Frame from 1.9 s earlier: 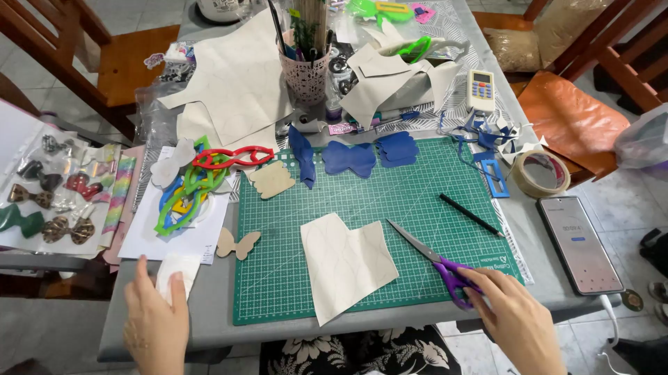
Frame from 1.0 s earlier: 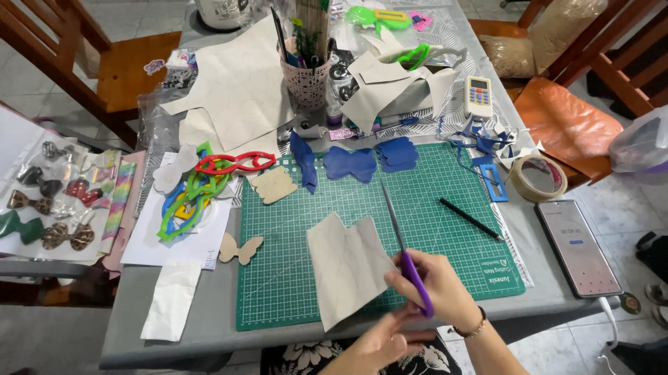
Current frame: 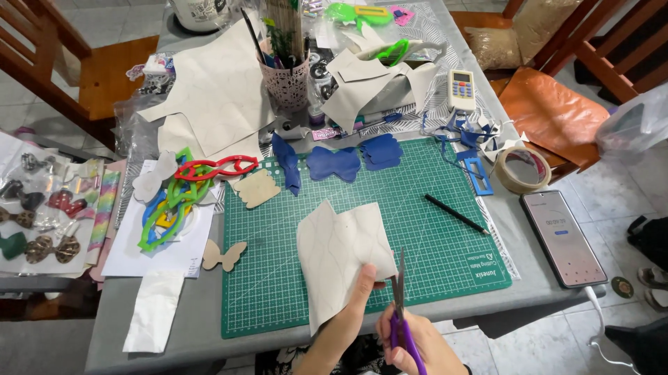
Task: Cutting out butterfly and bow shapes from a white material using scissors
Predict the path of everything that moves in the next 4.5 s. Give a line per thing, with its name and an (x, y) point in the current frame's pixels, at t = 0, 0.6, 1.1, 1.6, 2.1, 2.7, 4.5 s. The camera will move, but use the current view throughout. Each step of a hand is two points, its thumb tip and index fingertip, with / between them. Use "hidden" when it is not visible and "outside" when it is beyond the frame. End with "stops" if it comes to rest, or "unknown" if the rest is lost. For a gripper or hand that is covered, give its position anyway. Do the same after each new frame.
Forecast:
purple-handled scissors: (400, 315) (401, 314) (404, 316) (405, 316) (407, 312) (409, 312) (418, 318)
left hand: (371, 268)/(389, 265) (376, 274)/(390, 275) (378, 276)/(361, 251) (379, 279)/(358, 251) (381, 284)/(358, 253) (383, 292)/(363, 257) (242, 337)/(326, 284)
right hand: (389, 351)/(388, 341) (393, 347)/(391, 341) (398, 350)/(395, 345) (399, 356)/(401, 351) (403, 352)/(404, 348) (407, 354)/(411, 350) (416, 358)/(427, 353)

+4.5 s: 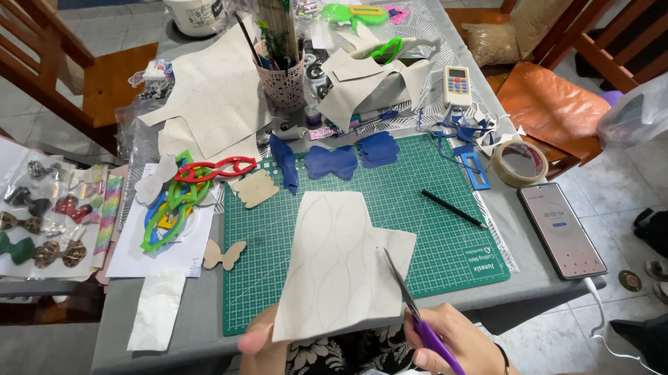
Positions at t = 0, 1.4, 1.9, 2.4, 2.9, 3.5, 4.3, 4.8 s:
purple-handled scissors: (415, 315) (418, 306) (417, 312) (416, 309) (416, 314) (418, 318) (426, 315) (425, 301)
white sheet with traced shapes and blue backing: (340, 262) (381, 256) (380, 262) (378, 261) (377, 265) stops
left hand: (241, 337)/(323, 283) (397, 258)/(383, 271) (398, 264)/(379, 283) (396, 263)/(386, 258) (391, 263)/(387, 262) (394, 266)/(387, 278) (398, 272)/(384, 290) (393, 268)/(393, 271)
right hand: (414, 354)/(426, 349) (400, 329)/(415, 334) (395, 327)/(409, 331) (395, 321)/(410, 333) (390, 322)/(402, 327) (393, 323)/(396, 351) (399, 321)/(404, 343) (402, 322)/(401, 327)

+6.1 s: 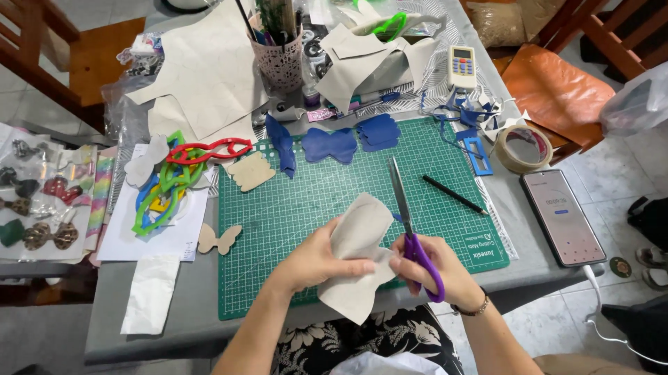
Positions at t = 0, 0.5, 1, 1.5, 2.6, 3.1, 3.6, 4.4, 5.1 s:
purple-handled scissors: (410, 237) (419, 226) (418, 261) (393, 291) (394, 290) (396, 290) (401, 291) (399, 285) (406, 286)
white sheet with traced shapes and blue backing: (359, 253) (345, 228) (346, 204) (345, 205) (343, 208) (344, 210) (349, 216) (344, 229) (350, 222)
left hand: (371, 263)/(362, 222) (352, 288)/(356, 226) (361, 245)/(355, 223) (366, 248)/(351, 236) (367, 251)/(353, 241) (368, 252)/(359, 241) (362, 239)/(360, 227) (379, 259)/(352, 238) (381, 260)/(363, 241)
right hand: (390, 259)/(395, 264) (384, 241)/(386, 247) (399, 294)/(398, 295) (387, 333)/(394, 322) (382, 330)/(398, 323) (380, 327)/(402, 325) (387, 327)/(407, 323) (388, 324)/(387, 318) (402, 331)/(402, 321)

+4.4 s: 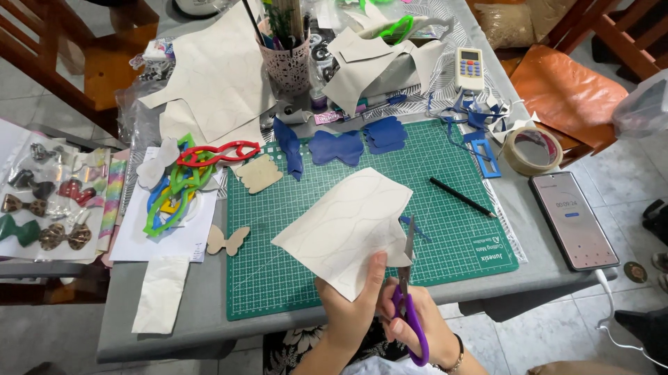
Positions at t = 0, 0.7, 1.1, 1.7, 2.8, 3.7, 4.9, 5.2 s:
purple-handled scissors: (404, 285) (411, 286) (406, 286) (404, 282) (435, 228) (398, 282) (341, 316) (342, 315)
white sheet with traced shapes and blue backing: (349, 229) (355, 222) (350, 227) (356, 226) (265, 243) (330, 221) (329, 250) (329, 250)
left hand: (384, 259)/(357, 238) (385, 260)/(368, 241) (386, 261)/(356, 238) (388, 255)/(365, 237) (274, 257)/(255, 252) (332, 245)/(339, 237) (321, 279)/(319, 295) (323, 279)/(320, 295)
right hand: (393, 324)/(392, 319) (407, 330)/(407, 321) (391, 321)/(394, 319) (383, 306)/(392, 315) (414, 239)/(403, 242) (390, 311)/(384, 319) (336, 354)/(339, 354) (336, 352)/(340, 352)

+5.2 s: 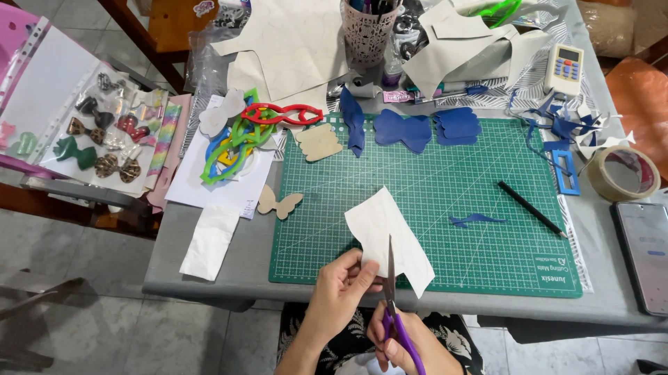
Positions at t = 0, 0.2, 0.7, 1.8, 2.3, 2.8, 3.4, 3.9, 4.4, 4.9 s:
purple-handled scissors: (390, 305) (391, 307) (395, 310) (402, 314) (410, 307) (419, 305) (429, 311) (427, 295) (429, 297) (433, 300)
white sheet with traced shapes and blue backing: (388, 237) (388, 238) (387, 239) (386, 250) (398, 235) (409, 228) (421, 215) (434, 216) stops
left hand: (377, 265)/(371, 281) (376, 266)/(368, 282) (377, 267)/(386, 269) (372, 265)/(366, 267) (387, 254)/(382, 268) (395, 247)/(408, 238) (401, 233)/(391, 245) (409, 242)/(397, 252) (407, 242)/(389, 250) (408, 245)/(392, 255)
right hand: (384, 342)/(379, 341) (381, 339)/(381, 343) (387, 343)/(392, 348) (397, 352)/(399, 353) (407, 356)/(401, 346) (418, 356)/(417, 345) (441, 370)/(420, 356) (434, 352)/(416, 340) (433, 356)/(427, 339) (432, 360)/(438, 341)

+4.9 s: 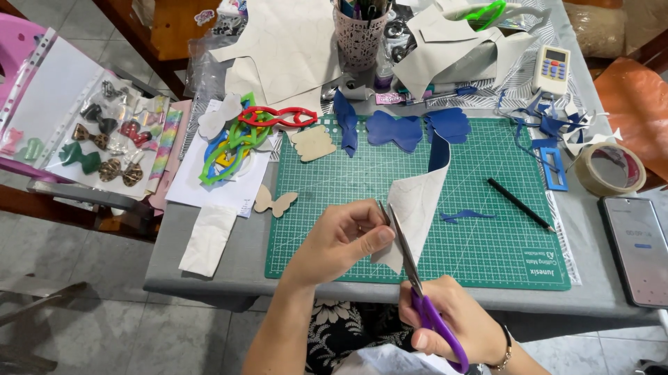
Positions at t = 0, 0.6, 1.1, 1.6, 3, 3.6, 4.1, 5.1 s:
purple-handled scissors: (416, 288) (418, 290) (418, 279) (418, 279) (428, 288) (427, 287) (429, 289) (437, 292)
white sheet with traced shapes and blue backing: (416, 208) (419, 208) (425, 204) (427, 210) (437, 226) (437, 227) (437, 229) (441, 237)
left hand: (390, 234)/(377, 244) (394, 238)/(382, 247) (407, 233)/(403, 237) (413, 241)/(407, 246) (417, 236)/(414, 244) (414, 238)/(415, 244) (415, 238)/(411, 252) (410, 239)/(402, 256)
right hand: (413, 342)/(423, 328) (408, 339)/(424, 328) (404, 323)/(412, 319) (403, 320)/(408, 315) (420, 327)/(413, 319) (417, 323)/(412, 319) (422, 325)/(411, 317) (422, 329)/(434, 330)

